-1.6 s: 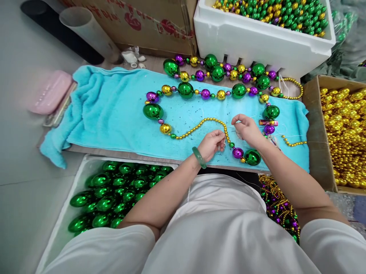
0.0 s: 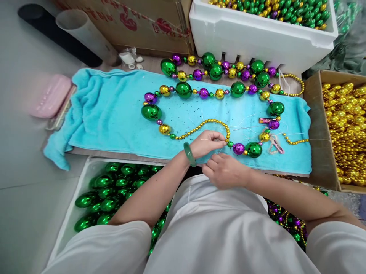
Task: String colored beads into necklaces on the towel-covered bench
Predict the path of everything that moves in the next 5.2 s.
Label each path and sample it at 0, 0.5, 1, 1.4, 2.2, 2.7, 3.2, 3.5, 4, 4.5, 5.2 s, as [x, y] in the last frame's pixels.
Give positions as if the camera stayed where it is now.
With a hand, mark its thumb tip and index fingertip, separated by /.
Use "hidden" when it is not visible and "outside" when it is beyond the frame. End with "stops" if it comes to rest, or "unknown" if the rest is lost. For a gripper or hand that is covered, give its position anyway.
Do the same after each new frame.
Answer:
left hand: [228, 144]/[225, 146] [226, 143]/[227, 144] [220, 134]/[220, 138] [213, 139]/[213, 142] [199, 143]/[197, 145] [200, 142]/[200, 146] [216, 126]/[218, 130] [222, 135]/[223, 133] [218, 133]/[221, 125] [217, 132]/[217, 120] [216, 137]/[221, 125]
right hand: [210, 171]/[209, 169] [227, 145]/[225, 140] [226, 132]/[228, 133] [234, 131]/[235, 132] [233, 127]/[234, 128] [226, 130]/[228, 129] [229, 133]/[227, 134] [227, 137]/[225, 139] [228, 134]/[229, 135] [227, 139]/[226, 140] [219, 132]/[220, 133]

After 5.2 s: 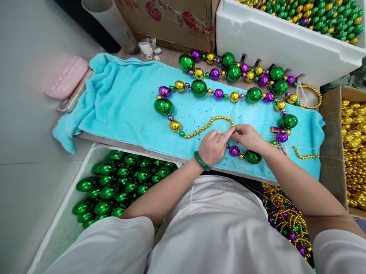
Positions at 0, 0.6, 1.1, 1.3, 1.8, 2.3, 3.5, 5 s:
left hand: [226, 141]/[233, 129] [222, 136]/[227, 133] [222, 137]/[227, 136] [222, 137]/[226, 135] [221, 136]/[225, 127] [224, 137]/[223, 122] [226, 141]/[229, 137] [205, 143]/[209, 145]
right hand: [229, 136]/[231, 137] [244, 140]/[236, 145] [239, 142]/[236, 145] [241, 143]/[235, 147] [237, 138]/[236, 139] [230, 135]/[231, 135] [229, 138]/[229, 140] [251, 136]/[249, 137]

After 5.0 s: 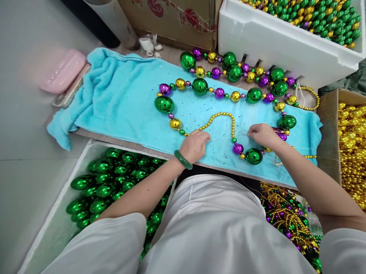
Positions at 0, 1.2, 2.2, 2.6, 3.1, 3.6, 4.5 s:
left hand: [206, 142]/[209, 144] [230, 127]/[232, 126] [236, 126]/[234, 127] [231, 130]/[234, 129] [229, 126]/[238, 123] [230, 124]/[234, 124] [228, 119]/[227, 119]
right hand: [251, 136]/[249, 137] [241, 125]/[244, 128] [237, 127]/[234, 127] [235, 134]/[232, 135] [232, 128]/[229, 128] [233, 128]/[234, 128] [257, 126]/[258, 126]

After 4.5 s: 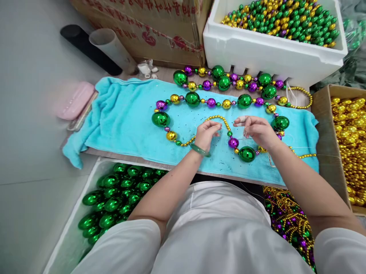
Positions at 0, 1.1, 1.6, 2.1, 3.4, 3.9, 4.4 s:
green, purple and gold bead necklace: [220, 117] [221, 118] [232, 69] hidden hidden hidden hidden
left hand: [220, 126]/[219, 126] [225, 122]/[226, 113] [186, 89]/[184, 89] unknown
right hand: [246, 130]/[248, 131] [228, 118]/[234, 124] unknown

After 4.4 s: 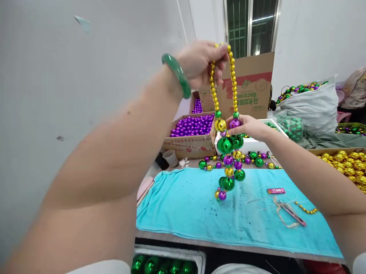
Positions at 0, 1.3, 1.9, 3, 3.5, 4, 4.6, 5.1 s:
green, purple and gold bead necklace: [228, 145] [216, 174] [222, 190] [223, 191] [224, 190] [224, 189] [218, 191] [217, 197]
thread snips with string loop: [290, 212] [290, 212] [290, 212] [290, 212] [290, 212] [290, 208] [289, 202] [305, 207]
left hand: [229, 48]/[227, 63] [204, 154]/[202, 153] [263, 188]/[265, 181] [261, 190]/[259, 184] [247, 176]/[245, 180] [250, 183]/[248, 187] [241, 196]/[247, 198] [241, 198]/[242, 201]
right hand: [228, 131]/[227, 122] [258, 155]/[259, 157] [270, 182]/[271, 186] [261, 189]/[258, 184] [257, 191]/[255, 184] [256, 187]/[252, 183] [293, 205]/[293, 204] [307, 216]/[315, 220]

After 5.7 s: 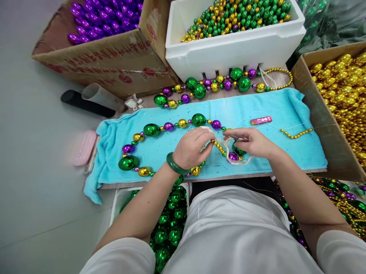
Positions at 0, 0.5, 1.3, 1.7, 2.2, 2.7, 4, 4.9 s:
green, purple and gold bead necklace: [183, 143] [175, 142] [174, 141] [175, 143] stops
thread snips with string loop: [237, 139] [271, 124] [225, 135] [228, 136] [232, 140] [246, 144] [238, 143] [240, 147]
left hand: [210, 144]/[216, 140] [198, 143]/[201, 138] [196, 144]/[201, 140] [205, 146]/[212, 139] [225, 145]/[225, 146] [227, 139]/[225, 141] [229, 136]/[227, 139] [229, 137]/[228, 139]
right hand: [234, 146]/[221, 137] [256, 124]/[260, 128] [223, 151]/[222, 149] [222, 145]/[224, 147] [226, 139]/[225, 142] [250, 144]/[243, 140] [236, 148]/[233, 143] [241, 152]/[237, 146]

